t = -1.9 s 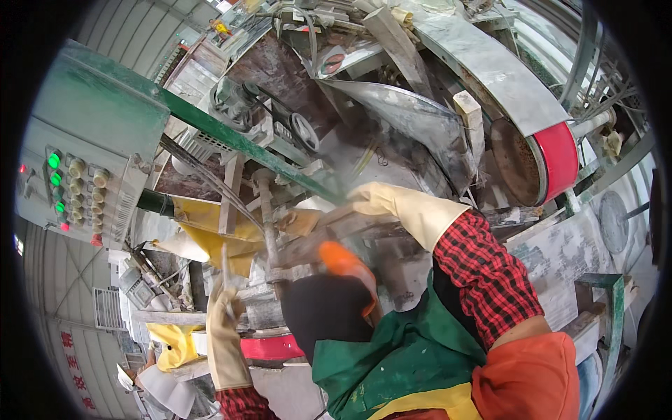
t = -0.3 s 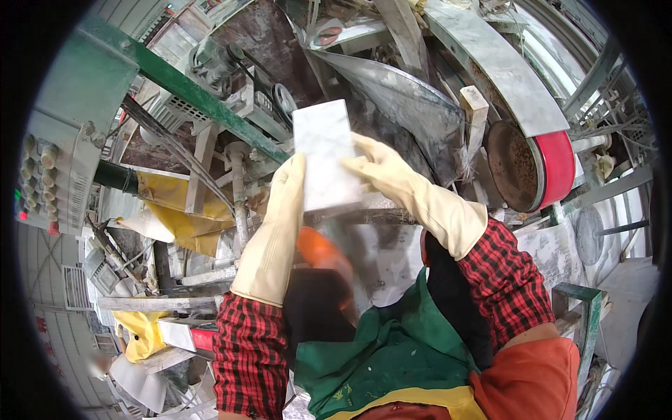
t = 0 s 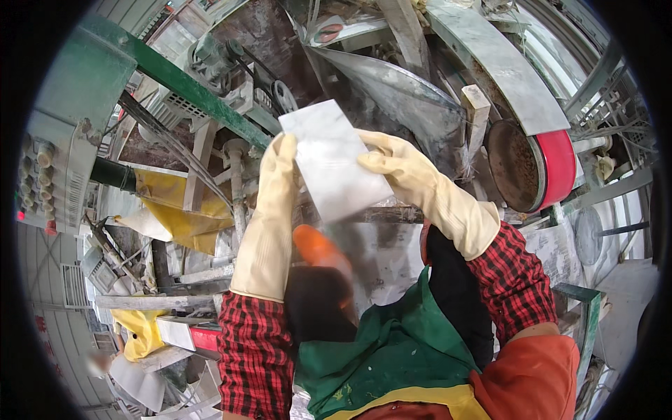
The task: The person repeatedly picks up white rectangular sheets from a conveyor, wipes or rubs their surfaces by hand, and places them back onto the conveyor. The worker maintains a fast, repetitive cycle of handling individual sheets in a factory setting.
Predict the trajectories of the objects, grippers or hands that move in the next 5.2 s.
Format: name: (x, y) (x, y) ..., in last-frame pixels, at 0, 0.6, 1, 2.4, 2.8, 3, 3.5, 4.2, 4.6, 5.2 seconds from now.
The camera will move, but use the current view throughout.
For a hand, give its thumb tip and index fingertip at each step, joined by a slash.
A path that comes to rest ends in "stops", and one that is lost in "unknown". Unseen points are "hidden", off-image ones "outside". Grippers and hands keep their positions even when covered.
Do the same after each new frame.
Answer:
white rectangular marble tile: (335, 161) (383, 106) (557, 141) (556, 144) (556, 144) (556, 144) hidden hidden hidden hidden
left hand: (291, 133)/(300, 131) (343, 173)/(347, 163) (341, 174)/(337, 160) (265, 155)/(271, 146) (197, 289)/(180, 287) (205, 321)/(191, 326) (211, 319)/(195, 323) (215, 323)/(199, 327) stops
right hand: (361, 158)/(341, 137) (391, 115)/(393, 95) (552, 150)/(562, 143) (491, 113)/(487, 106) (379, 156)/(373, 142) (397, 188)/(389, 173) (404, 184)/(396, 174) (402, 192)/(395, 185) stops

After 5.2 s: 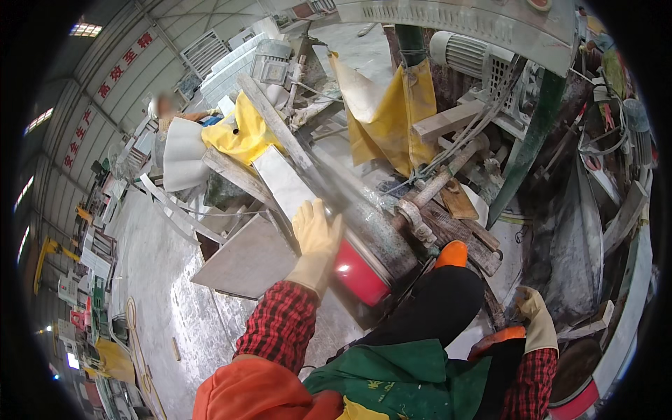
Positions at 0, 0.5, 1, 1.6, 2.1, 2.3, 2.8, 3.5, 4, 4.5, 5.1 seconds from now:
white rectangular marble tile: (297, 201) (297, 201) (297, 201) (297, 201) (297, 201) (313, 229) (304, 211) (575, 262) (564, 270) (558, 244) (556, 270)
left hand: (338, 218)/(322, 203) (343, 221)/(326, 206) (344, 226)/(328, 210) (348, 232)/(334, 216) (350, 237)/(336, 219) (351, 238)/(336, 221) (322, 221)/(303, 205) (543, 289)/(563, 248) (552, 248)/(547, 253) (542, 216)/(537, 223) (546, 201)/(540, 198)
right hand: (517, 301)/(517, 289) (516, 300)/(516, 289) (514, 300)/(514, 290) (515, 300)/(515, 290) (514, 301)/(514, 290) (514, 301)/(515, 290) (514, 293)/(517, 279) (558, 261)/(563, 246) (571, 263)/(571, 255) (537, 281)/(543, 255) (560, 289)/(553, 261)

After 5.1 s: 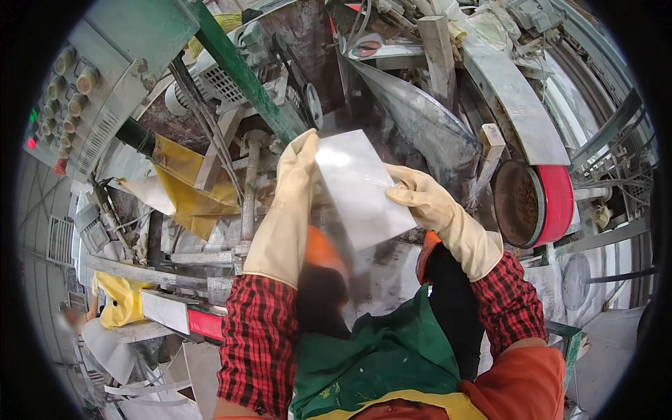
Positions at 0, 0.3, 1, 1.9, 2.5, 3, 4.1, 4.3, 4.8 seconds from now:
white rectangular marble tile: (363, 189) (390, 162) (565, 182) (560, 168) stops
white rectangular marble tile: (170, 313) (170, 313) (170, 313) (170, 313) (170, 313) (166, 317) (373, 165) (378, 169) (350, 159)
left hand: (315, 137)/(317, 136) (354, 152)/(355, 148) (380, 195)/(372, 172) (325, 158)/(324, 148) (195, 301)/(181, 304) (172, 305)/(170, 295) (352, 155)/(363, 165) (359, 155)/(370, 170) (328, 147)/(339, 153)
right hand: (392, 194)/(368, 175) (401, 168)/(384, 152) (559, 183)/(565, 181) (429, 150)/(426, 131) (387, 209)/(380, 200) (380, 203)/(379, 199) (382, 167)/(384, 135) (400, 137)/(401, 127) (367, 199)/(373, 161)

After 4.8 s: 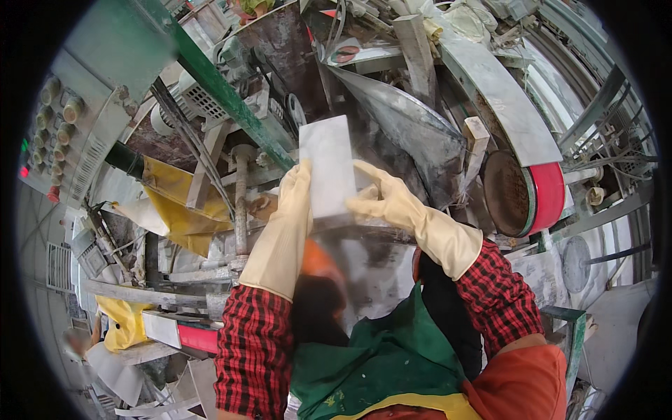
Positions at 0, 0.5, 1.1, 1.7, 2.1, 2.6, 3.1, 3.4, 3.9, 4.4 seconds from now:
white rectangular marble tile: (328, 167) (345, 172) (398, 128) (548, 179) (545, 168) (547, 171) (543, 162) stops
left hand: (309, 157)/(320, 162) (316, 153)/(314, 151) (363, 185)/(363, 168) (366, 191)/(361, 173) (361, 190)/(356, 172) (368, 192)/(364, 172) (222, 213)/(216, 203) (172, 320)/(160, 323) (187, 318)/(178, 322) (199, 322)/(176, 323)
right hand: (350, 205)/(355, 166) (369, 175)/(349, 160) (403, 140)/(398, 123) (543, 183)/(553, 177) (534, 176)/(546, 171) (531, 183)/(535, 183) (387, 185)/(390, 181) (388, 199)/(380, 188) (405, 195)/(399, 189) (401, 201)/(394, 193)

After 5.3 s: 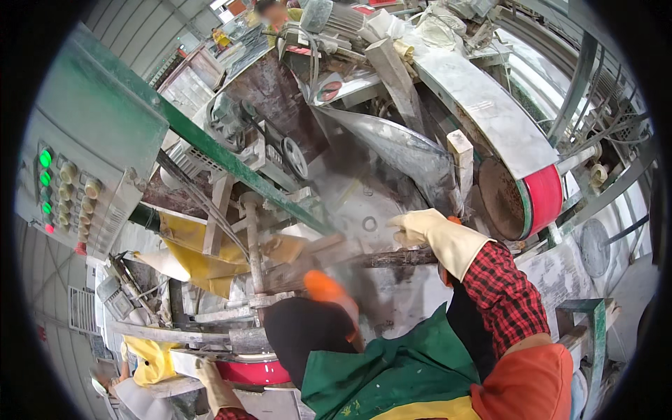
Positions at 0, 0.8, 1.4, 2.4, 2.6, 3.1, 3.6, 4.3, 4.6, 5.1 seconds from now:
white rectangular marble tile: (197, 365) (344, 202) (351, 206) (330, 211) (325, 223) (475, 147) (542, 173) (541, 168) (536, 164) (536, 164)
left hand: (209, 356)/(199, 349) (368, 242)/(349, 197) (341, 198)/(357, 205) (315, 181)/(322, 180) (303, 182)/(312, 181) (365, 216)/(363, 197) (351, 215)/(351, 202) (345, 209)/(347, 198) (243, 231)/(245, 224) (219, 349)/(207, 356)
right hand: (399, 238)/(390, 226) (353, 212)/(357, 183) (378, 176)/(384, 157) (366, 217)/(353, 200) (360, 224)/(348, 208) (483, 156)/(487, 145) (543, 181)/(550, 173) (538, 176)/(545, 179) (447, 162)/(450, 146) (402, 231)/(398, 221)

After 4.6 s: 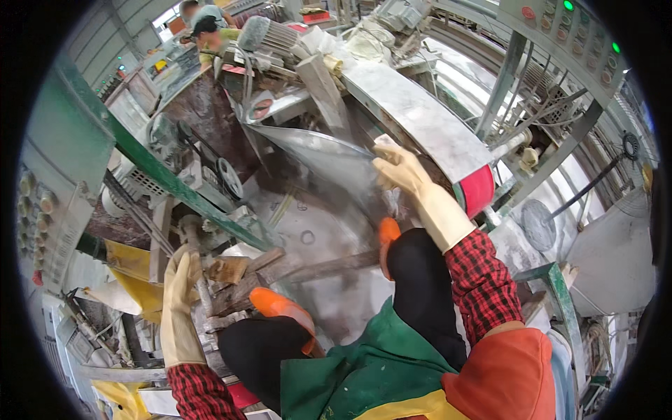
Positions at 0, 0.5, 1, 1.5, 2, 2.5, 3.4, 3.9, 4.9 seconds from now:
white rectangular marble tile: (163, 402) (163, 402) (163, 402) (163, 402) (178, 399) (155, 348) (281, 214) (273, 215) (288, 207)
left hand: (184, 254)/(186, 247) (181, 385)/(172, 394) (181, 386)/(173, 395) (183, 385)/(174, 393) (187, 386)/(172, 394) (161, 364)/(146, 354) (267, 219)/(275, 222) (254, 215)/(267, 219) (267, 212)/(275, 212)
right hand: (375, 165)/(376, 151) (338, 237)/(333, 229) (338, 244)/(328, 233) (340, 242)/(327, 231) (336, 241)/(326, 230) (311, 246)/(297, 229) (295, 220)/(290, 199) (294, 224)/(296, 227) (309, 210)/(293, 198)

